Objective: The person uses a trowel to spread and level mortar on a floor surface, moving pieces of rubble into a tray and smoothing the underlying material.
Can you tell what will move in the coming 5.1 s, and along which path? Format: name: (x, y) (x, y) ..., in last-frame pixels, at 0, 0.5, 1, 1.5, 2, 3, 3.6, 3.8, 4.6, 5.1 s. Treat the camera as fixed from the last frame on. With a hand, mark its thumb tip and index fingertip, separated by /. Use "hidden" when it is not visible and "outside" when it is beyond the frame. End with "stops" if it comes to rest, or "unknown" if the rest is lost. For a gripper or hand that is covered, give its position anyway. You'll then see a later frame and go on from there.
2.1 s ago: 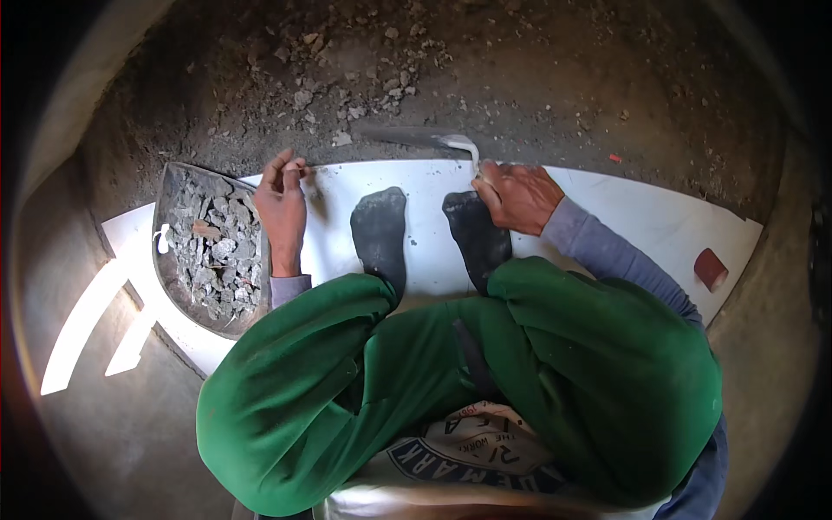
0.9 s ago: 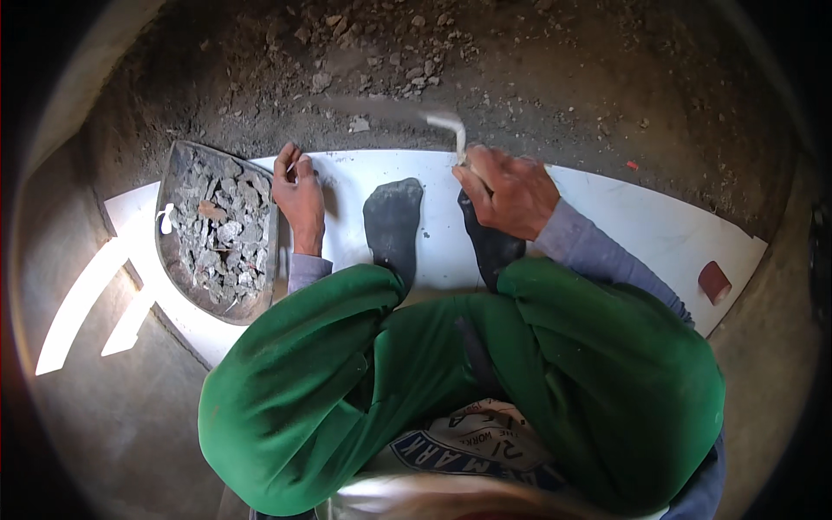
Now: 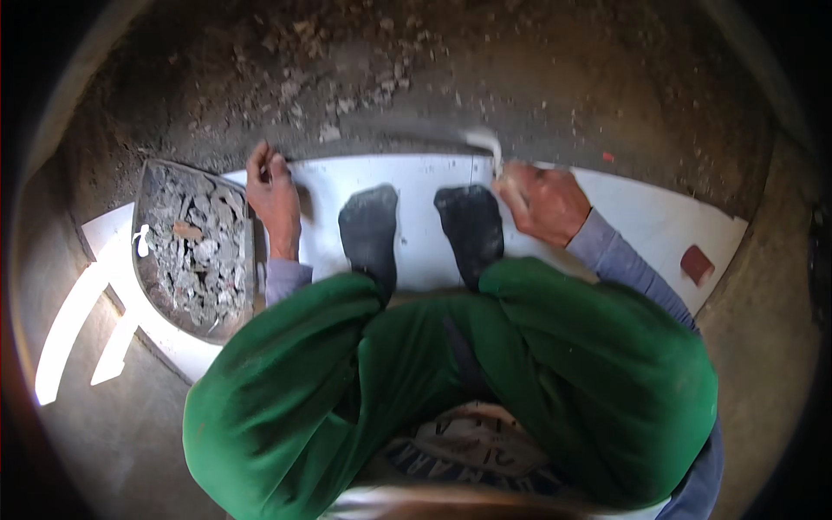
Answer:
steel trowel with wooden handle: (476, 139) (476, 142) (483, 140) (506, 138) (479, 119) (516, 135) (547, 136) (544, 164) (402, 112) outside
left hand: (278, 164)/(269, 150) (281, 156)/(270, 144) (280, 163)/(270, 148) (273, 157)/(263, 143) (272, 161)/(262, 147) (326, 146)/(322, 129) (327, 148)/(324, 132) (348, 146)/(347, 131) (279, 130)/(276, 123) (251, 20)/(220, 32)
right hand: (499, 197)/(510, 183) (500, 189)/(509, 174) (507, 194)/(516, 180) (528, 173)/(536, 161) (497, 175)/(506, 166) (537, 174)/(545, 172) (558, 183)/(569, 182) (569, 198)/(577, 187) (448, 137)/(464, 120) outside

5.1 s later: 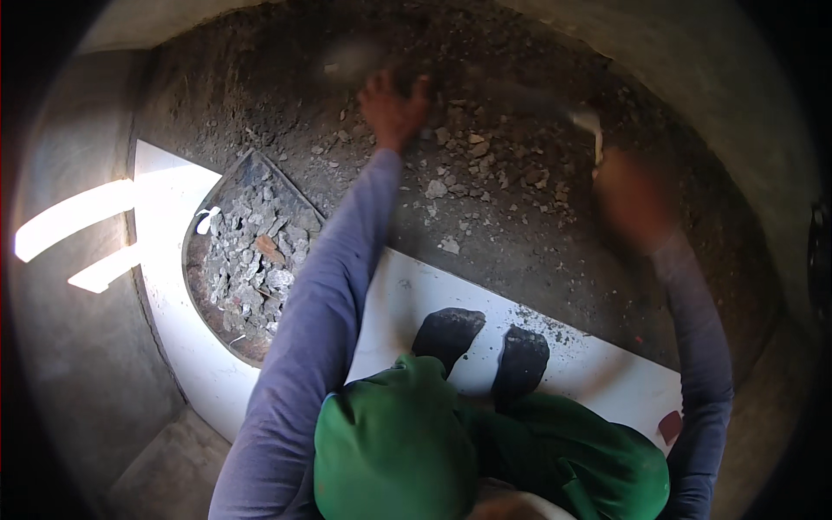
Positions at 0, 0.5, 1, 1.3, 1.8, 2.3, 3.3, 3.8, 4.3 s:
steel trowel with wooden handle: (580, 118) (398, 47) (503, 54) (540, 43) (623, 125) (526, 183) (237, 240) (645, 163) (603, 148)
scoop of grey rubble pieces: hidden hidden hidden hidden (488, 154) (484, 170) (211, 255) hidden hidden
left hand: (425, 80)/(387, 68) (419, 157)/(388, 135) (427, 118)/(392, 105) (395, 101)/(362, 89) (453, 153)/(413, 123) (510, 176)/(450, 136) (216, 240)/(196, 259) (299, 237)/(281, 220) (442, 114)/(397, 84)
right hand: (598, 176)/(604, 160) (438, 59)/(437, 50) (540, 85)/(539, 78) (569, 90)/(569, 80) (613, 173)/(618, 166) (517, 231)/(525, 222) (271, 282)/(281, 272) (645, 214)/(649, 215) (603, 197)/(609, 194)

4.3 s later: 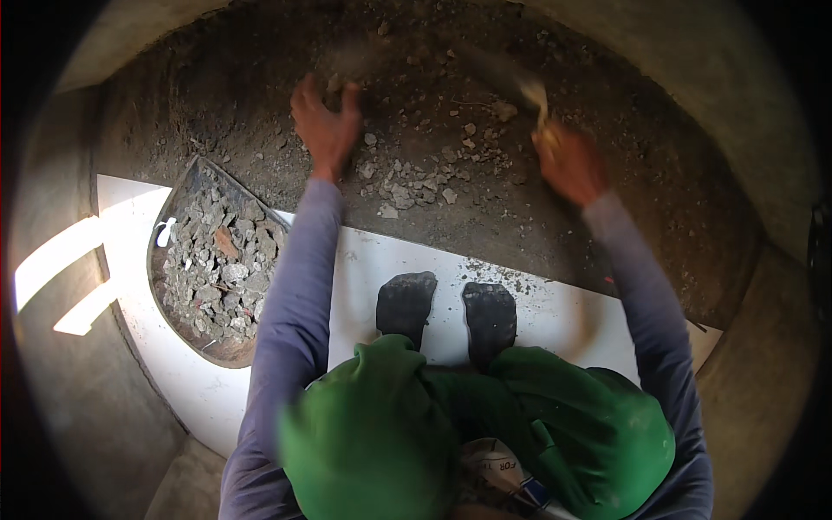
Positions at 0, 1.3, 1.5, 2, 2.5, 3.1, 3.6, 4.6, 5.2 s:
steel trowel with wooden handle: (526, 91) (529, 157) (493, 190) (456, 154) (202, 198) (216, 234) (535, 134) (507, 128) (487, 160)
scoop of grey rubble pieces: (422, 179) (422, 179) (446, 173) (422, 117) (196, 151) hidden hidden hidden hidden
left hand: (362, 89)/(319, 71) (463, 168)/(411, 139) (460, 172)/(415, 145) (431, 99)/(390, 91) (158, 159)/(154, 171) (181, 307)/(171, 325) (364, 109)/(349, 93) (116, 327)/(105, 314) (340, 143)/(317, 125)
right hand: (535, 137)/(543, 135) (518, 201)/(519, 215) (487, 234)/(493, 245) (443, 183)/(451, 206) (209, 246)/(241, 249) (269, 252)/(265, 242) (548, 197)/(554, 192) (530, 177)/(533, 165) (525, 203)/(526, 189)

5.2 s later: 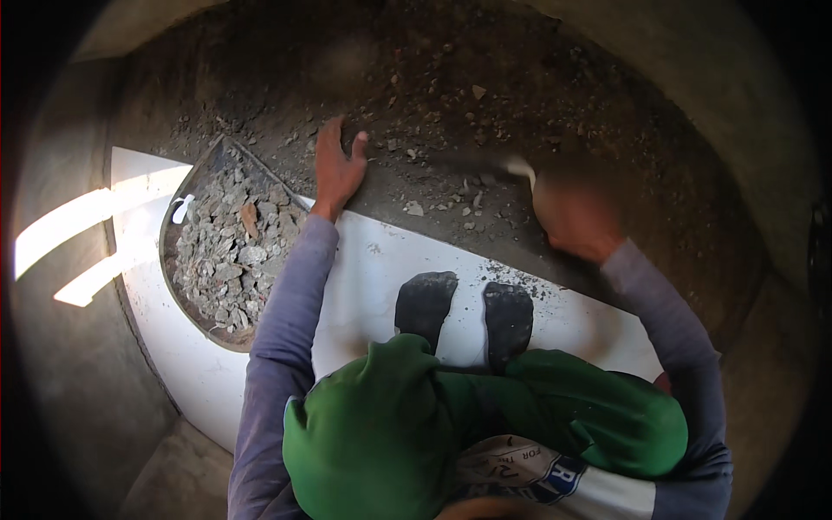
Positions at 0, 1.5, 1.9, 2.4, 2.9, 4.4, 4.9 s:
steel trowel with wooden handle: (510, 166) (483, 168) (378, 123) (187, 202) (622, 144) (249, 190) (230, 143)
scoop of grey rubble pieces: hidden (460, 138) (331, 103) hidden hidden hidden hidden
left hand: (365, 138)/(343, 119) (478, 128)/(449, 107) (359, 85)/(336, 86) (174, 261)/(168, 263) (296, 212)/(289, 194) (349, 244)/(342, 232) (266, 326)/(250, 328)
right hand: (543, 210)/(545, 197) (474, 194)/(477, 208) (386, 164)/(403, 179) (226, 216)/(238, 211) (621, 184)/(627, 192) (284, 187)/(299, 178) (270, 153)/(286, 146)

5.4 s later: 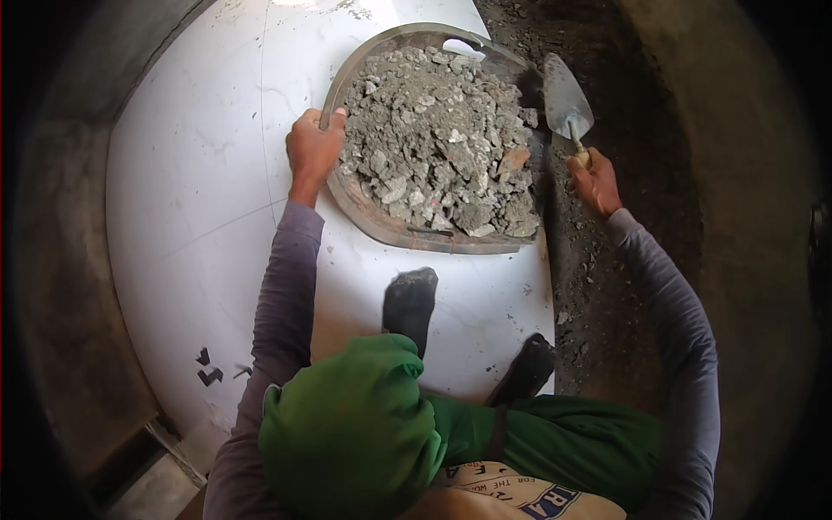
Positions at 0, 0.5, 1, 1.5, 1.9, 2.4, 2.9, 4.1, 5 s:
steel trowel with wooden handle: (568, 112) (610, 142) (501, 205) (535, 128) (532, 85) (559, 47) (568, 51) (540, 122) (540, 122)
dark scoop tray of rubble: (435, 138) (387, 157) (288, 181) (292, 152) stops
left hand: (343, 116)/(330, 129) (282, 140)/(277, 146) (203, 200)/(204, 205) (337, 104)/(337, 91) (465, 130)/(472, 107) (493, 80)/(482, 55) (475, 70)/(460, 49) (481, 68)/(468, 45) (477, 70)/(460, 50)
right hand: (569, 161)/(576, 169) (603, 191)/(610, 202) (519, 247)/(524, 249) (550, 167)/(548, 180) (548, 96)/(544, 109) (552, 56)/(544, 65) (568, 64)/(561, 76) (597, 103)/(603, 100) (567, 165)/(572, 158)

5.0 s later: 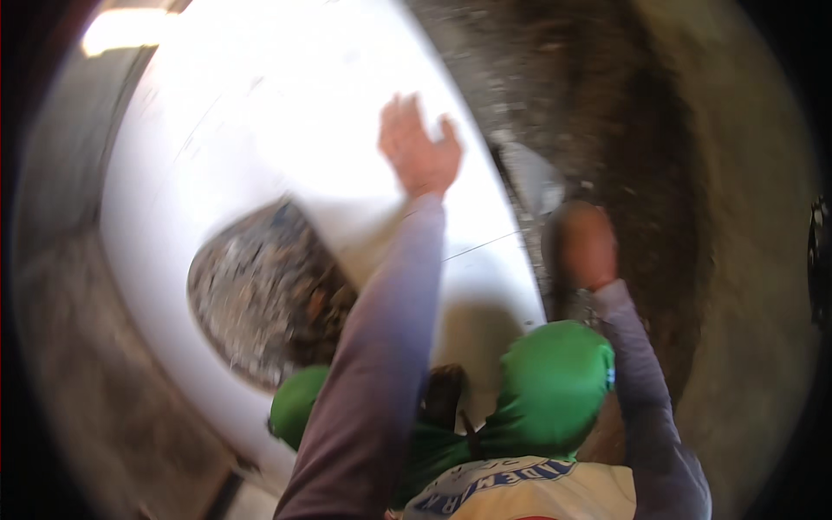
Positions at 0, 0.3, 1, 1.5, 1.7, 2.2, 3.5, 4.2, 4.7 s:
steel trowel with wooden handle: (539, 185) (508, 124) (609, 82) (618, 46) (565, 63) (500, 14) outside (535, 9) outside
left hand: (445, 117)/(414, 93) (444, 116)/(413, 90) (445, 118)/(417, 91) (451, 117)/(423, 91) (425, 117)/(395, 92) (431, 120)/(398, 96) (437, 129)/(399, 111) stops
right hand: (575, 225)/(580, 212) (532, 143)/(525, 156) (602, 66)/(597, 79) (606, 32)/(605, 46) (569, 50)/(562, 63) (498, 16)/(490, 30) outside (538, 10)/(531, 22) outside

